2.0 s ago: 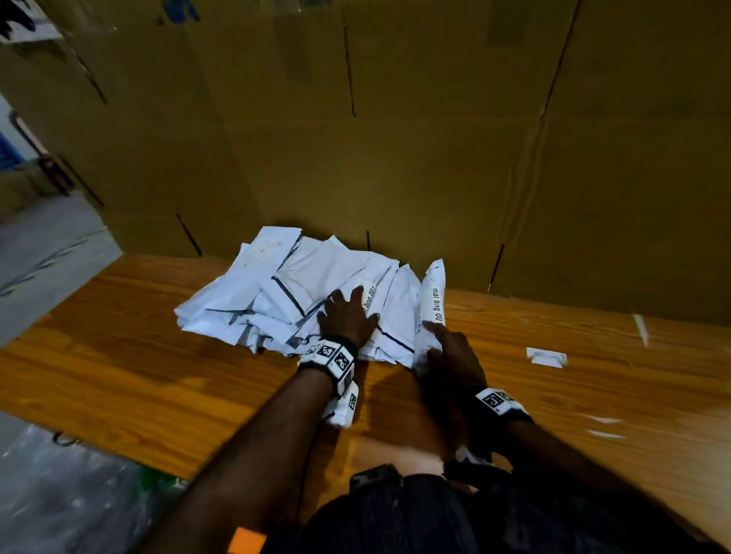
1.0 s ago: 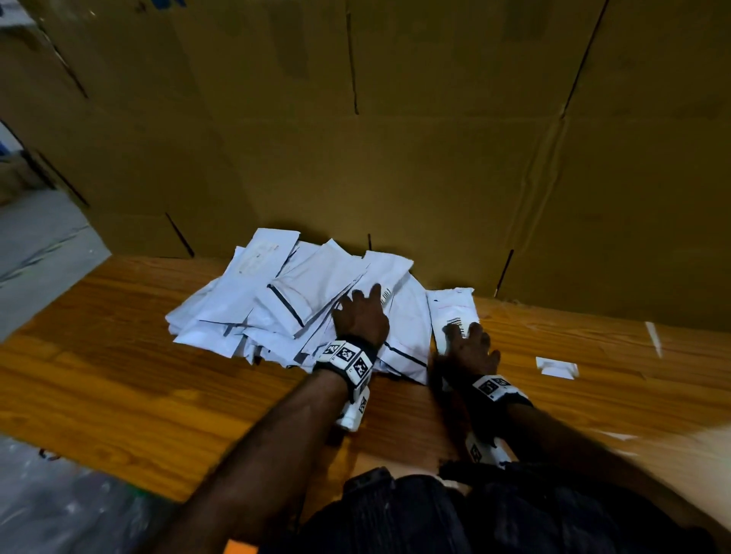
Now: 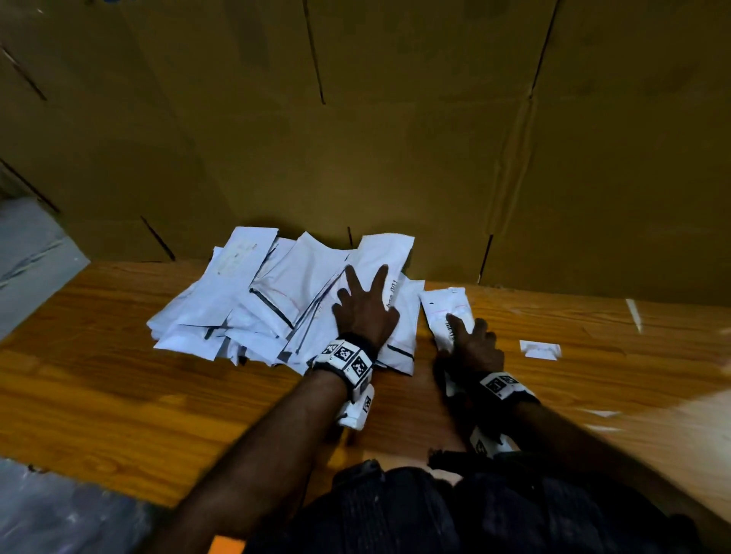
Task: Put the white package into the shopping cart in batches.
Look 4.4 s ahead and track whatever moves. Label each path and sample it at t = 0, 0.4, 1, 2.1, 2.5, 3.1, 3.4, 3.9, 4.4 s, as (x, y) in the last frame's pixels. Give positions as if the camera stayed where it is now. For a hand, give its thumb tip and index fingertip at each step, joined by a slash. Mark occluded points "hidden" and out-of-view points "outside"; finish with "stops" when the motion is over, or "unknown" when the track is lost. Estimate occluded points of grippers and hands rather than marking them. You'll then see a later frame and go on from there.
white package with barcode: (450, 326) (492, 346) (524, 371) outside hidden hidden hidden hidden hidden
white package with printed text: (375, 280) (438, 338) (470, 374) outside hidden hidden hidden hidden hidden
left hand: (392, 311)/(383, 266) (455, 369)/(444, 329) (474, 409)/(462, 366) outside outside unknown
right hand: (438, 350)/(452, 316) (475, 377)/(494, 336) (502, 405)/(514, 360) outside unknown

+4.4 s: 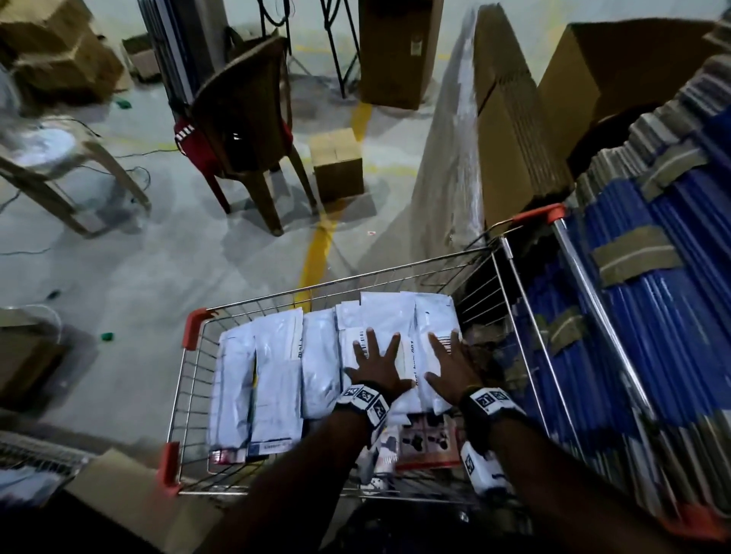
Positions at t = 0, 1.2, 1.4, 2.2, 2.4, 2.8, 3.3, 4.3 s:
white package with barcode: (437, 343) (462, 509) (462, 509) hidden hidden hidden hidden hidden
white package with printed text: (388, 331) (396, 487) (396, 487) hidden hidden hidden hidden hidden
left hand: (413, 382)/(396, 334) outside outside unknown
right hand: (427, 373)/(437, 331) outside outside unknown

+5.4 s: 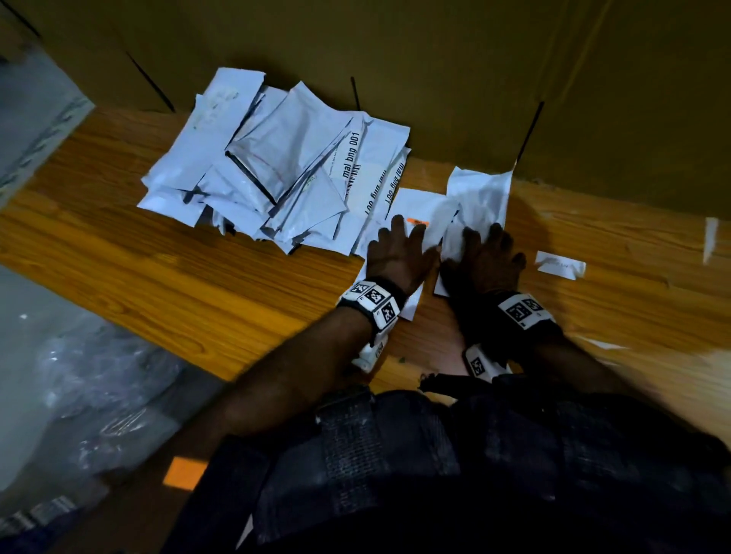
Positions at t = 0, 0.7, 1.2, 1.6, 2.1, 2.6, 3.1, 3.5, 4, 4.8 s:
white package with black stripe: (474, 223) (472, 231) (477, 250) (493, 291) (546, 429) outside outside hidden hidden outside
white package with orange mark: (409, 240) (410, 246) (414, 266) (425, 299) (458, 395) outside outside outside outside outside
left hand: (434, 250)/(419, 236) (442, 272)/(416, 229) (427, 301)/(415, 255) (435, 337)/(431, 291) (463, 447)/(464, 396) outside outside outside outside outside
right hand: (445, 258)/(470, 230) (439, 266)/(467, 236) (455, 294)/(473, 265) (469, 341)/(489, 311) (507, 475)/(535, 448) outside outside outside unknown

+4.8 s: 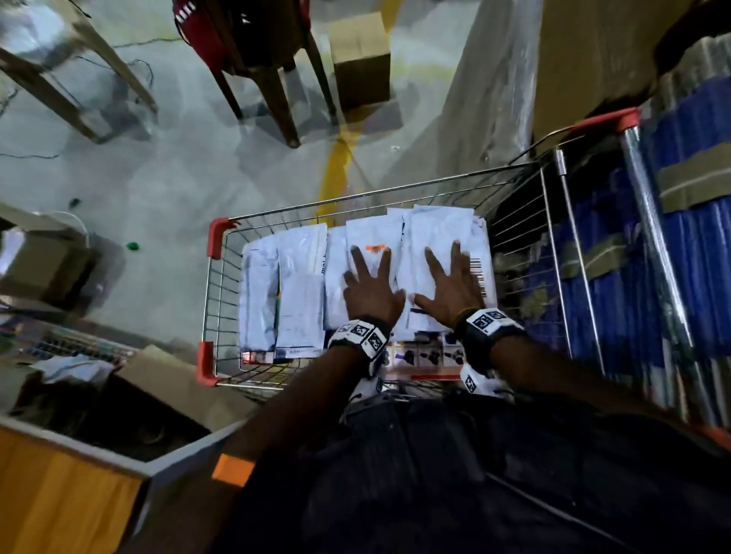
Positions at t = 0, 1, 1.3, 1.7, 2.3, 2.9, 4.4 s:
left hand: (403, 287)/(385, 247) (375, 362)/(366, 337) (359, 482)/(351, 452) outside outside outside unknown
right hand: (412, 294)/(429, 248) (403, 362)/(402, 336) (378, 484)/(377, 449) outside outside outside outside

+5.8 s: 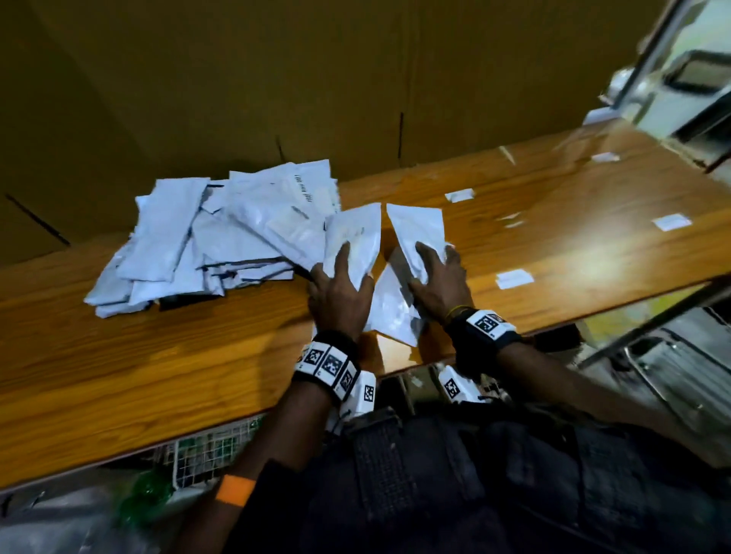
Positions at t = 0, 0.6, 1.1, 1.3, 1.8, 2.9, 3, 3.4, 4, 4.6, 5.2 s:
white package with faded label: (349, 257) (471, 283) (490, 269) (467, 257) (432, 249) (431, 236) (431, 236) (437, 229) (457, 223) (649, 247) outside
white package with black stripe: (420, 246) (525, 283) (553, 261) (519, 254) (477, 233) (477, 220) (476, 219) (471, 217) (502, 221) (709, 256) outside
plain white package: (394, 303) (394, 303) (394, 303) (394, 303) (394, 303) (388, 261) (389, 256) (379, 227) (385, 231) stops
left hand: (369, 278)/(346, 247) (485, 306)/(469, 275) (512, 282)/(485, 255) (490, 267)/(460, 242) (458, 247)/(417, 233) (412, 249)/(388, 234) (408, 242)/(386, 227) (433, 211)/(407, 194) (470, 230)/(463, 207) (668, 263)/(662, 236) outside
right hand: (410, 277)/(421, 244) (519, 312)/(529, 279) (545, 288)/(560, 259) (514, 280)/(523, 252) (460, 254)/(459, 231) (451, 256)/(441, 225) (450, 254)/(440, 224) (466, 241)/(472, 215) (506, 239)/(514, 215) (714, 277)/outside outside

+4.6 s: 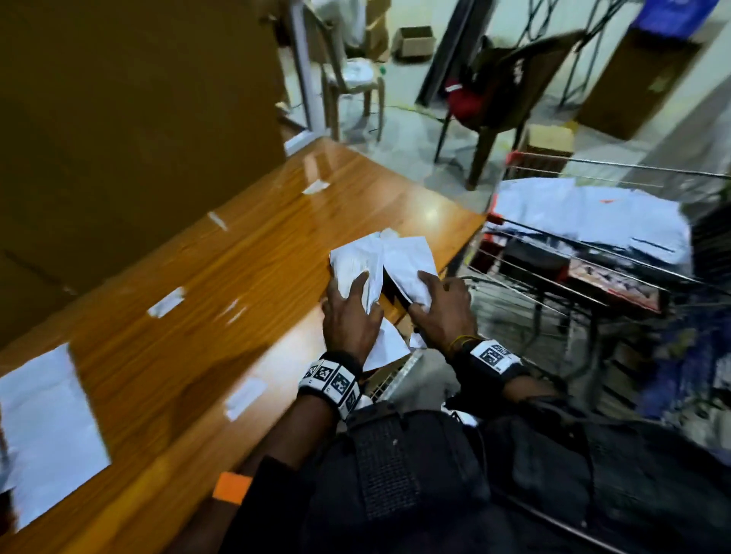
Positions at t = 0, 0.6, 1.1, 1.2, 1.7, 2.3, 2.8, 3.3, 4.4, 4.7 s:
white package with faded label: (363, 288) (543, 266) (541, 209) (540, 200) (529, 186) (524, 188) (525, 196) (525, 196) hidden hidden
white package with black stripe: (411, 274) (596, 265) (587, 219) (581, 209) (566, 198) (560, 197) (561, 203) (561, 203) hidden hidden
left hand: (377, 304)/(365, 275) (567, 273)/(548, 249) (556, 214)/(548, 194) (554, 203)/(545, 184) (537, 193)/(534, 179) (536, 204)/(532, 187) (540, 208)/(535, 192) (474, 277)/(463, 261) outside outside
right hand: (414, 305)/(424, 274) (598, 285)/(614, 264) (589, 229)/(605, 216) (584, 215)/(599, 205) (556, 196)/(573, 190) (548, 208)/(555, 193) (557, 212)/(556, 203) (501, 267)/(498, 252) (98, 467)/(71, 424) (69, 505)/(41, 471)

